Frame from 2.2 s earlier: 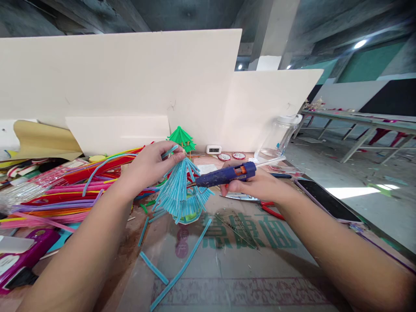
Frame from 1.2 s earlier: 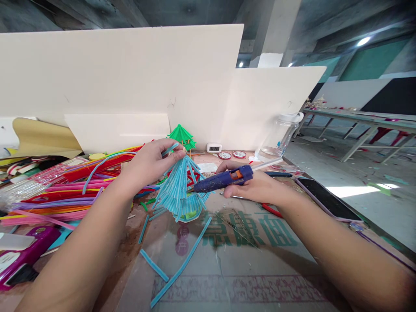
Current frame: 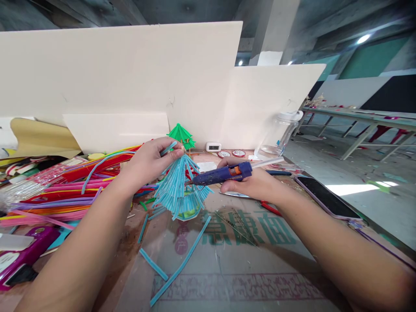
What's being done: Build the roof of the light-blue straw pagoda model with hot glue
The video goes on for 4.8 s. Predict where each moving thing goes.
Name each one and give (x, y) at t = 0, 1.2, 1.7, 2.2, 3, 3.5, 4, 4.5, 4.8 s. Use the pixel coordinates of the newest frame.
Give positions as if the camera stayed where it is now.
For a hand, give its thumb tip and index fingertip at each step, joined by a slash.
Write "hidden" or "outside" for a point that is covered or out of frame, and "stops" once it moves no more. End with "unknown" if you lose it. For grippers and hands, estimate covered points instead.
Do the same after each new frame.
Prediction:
dark blue hot glue gun: (223, 175) (222, 176) (222, 175) (222, 176) (223, 174) (220, 181) (225, 178) (233, 148) (221, 152)
light-blue straw piece: (169, 148) (169, 148) (169, 148) (168, 149) (168, 149) (168, 149) (168, 148) (174, 147) (178, 146)
left hand: (184, 151)/(181, 156) (185, 151)/(181, 156) (184, 151)/(182, 155) (184, 151)/(182, 156) (184, 151)/(182, 156) (184, 151)/(181, 156) (184, 150)/(181, 156) (182, 149)/(180, 154) (160, 123)/(166, 135)
right hand: (216, 189)/(219, 175) (214, 193)/(219, 178) (216, 192)/(219, 178) (214, 191)/(216, 175) (213, 190)/(217, 176) (214, 200)/(216, 184) (223, 194)/(219, 179) (232, 157)/(233, 156) (220, 157)/(222, 159)

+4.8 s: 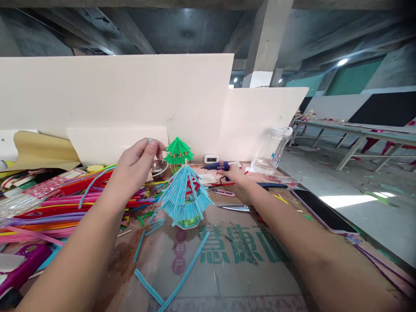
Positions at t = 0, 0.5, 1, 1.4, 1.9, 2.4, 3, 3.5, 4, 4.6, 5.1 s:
light-blue straw piece: (177, 163) (184, 163) (196, 185) (200, 201) (201, 213) (200, 213) (196, 207) (196, 208) (196, 206) (188, 207) (185, 206)
left hand: (161, 143)/(166, 152) (173, 155)/(182, 155) (194, 168)/(201, 173) (180, 156)/(181, 151) (188, 167)/(188, 168) stops
right hand: (217, 169)/(219, 171) (233, 160)/(234, 158) (195, 194)/(195, 202) (197, 193)/(195, 205) (193, 205)/(196, 223) (192, 206)/(194, 223) (189, 208)/(191, 225) (190, 205)/(190, 223) (189, 204)/(192, 222) (184, 215)/(191, 229) (184, 215)/(201, 230)

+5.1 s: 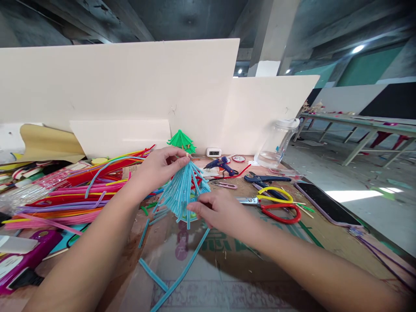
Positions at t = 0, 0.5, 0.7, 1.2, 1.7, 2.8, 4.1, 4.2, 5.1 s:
light-blue straw pagoda model: (186, 190) (188, 192) (188, 193) (187, 193) (187, 192) (194, 188) (192, 178) stops
left hand: (191, 158)/(190, 160) (197, 161)/(195, 164) (196, 161)/(195, 163) (196, 161)/(194, 163) (194, 160)/(193, 163) (196, 158)/(198, 155) (190, 182)/(191, 152) (190, 180)/(191, 153) (192, 178)/(193, 156)
right hand: (187, 204)/(203, 219) (199, 190)/(197, 187) (199, 191)/(198, 190) (195, 194)/(198, 193) (198, 196)/(192, 193) (206, 186)/(203, 185) (197, 172)/(197, 180) (197, 173)/(197, 180) (199, 176)/(201, 184)

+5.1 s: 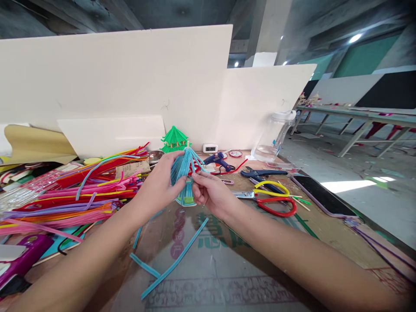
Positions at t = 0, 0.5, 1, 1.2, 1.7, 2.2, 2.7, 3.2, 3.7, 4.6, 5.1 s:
left hand: (185, 175)/(185, 152) (183, 168)/(181, 156) (183, 174)/(180, 159) (184, 175)/(180, 159) (183, 173)/(179, 158) (184, 176)/(180, 159) (181, 171)/(178, 158) (180, 174)/(180, 154) (188, 184)/(193, 158) (184, 181)/(189, 156) (184, 181)/(189, 157)
right hand: (191, 173)/(194, 181) (191, 174)/(193, 182) (190, 176)/(192, 184) (189, 176)/(193, 185) (189, 176)/(193, 186) (189, 176)/(193, 186) (189, 175)/(190, 185) (196, 169)/(198, 174) (194, 184)/(199, 190) (206, 161)/(207, 166) (206, 158)/(214, 165)

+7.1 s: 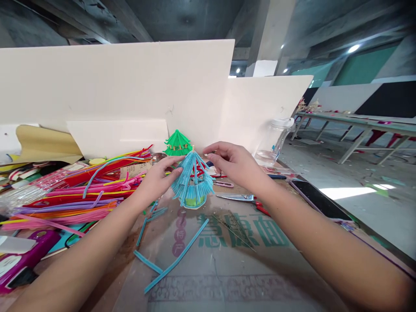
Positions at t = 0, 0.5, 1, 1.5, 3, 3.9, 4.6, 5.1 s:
scissors with red and yellow handles: (254, 200) (254, 200) (258, 200) (259, 196) (237, 199) (235, 198) (241, 211) (237, 204)
left hand: (183, 168)/(186, 157) (180, 163)/(183, 161) (176, 194)/(179, 177) (185, 198)/(179, 177) (189, 200)/(182, 179) (189, 200)/(181, 179) (181, 195)/(176, 175) (165, 182)/(166, 167)
right hand: (208, 155)/(202, 157) (230, 185)/(224, 184) (268, 206)/(249, 196) (262, 208)/(250, 199) (235, 213)/(232, 206) (235, 210)/(226, 204) (249, 222)/(233, 207) (245, 202)/(229, 197)

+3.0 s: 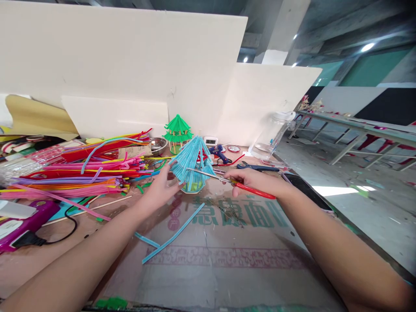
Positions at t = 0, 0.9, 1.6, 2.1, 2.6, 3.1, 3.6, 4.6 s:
scissors with red and yellow handles: (232, 182) (230, 181) (234, 194) (231, 189) stops
left hand: (187, 181)/(181, 162) (187, 181)/(180, 162) (179, 176)/(175, 158) (164, 162)/(166, 148) (182, 176)/(176, 153) (182, 176)/(177, 153) (181, 176)/(177, 153) (186, 179)/(182, 161)
right hand: (229, 194)/(227, 189) (229, 192)/(221, 187) (240, 205)/(227, 191) (239, 188)/(224, 183) (210, 161)/(211, 164) (209, 161)/(210, 157) (206, 158)/(210, 160) (197, 168)/(195, 165)

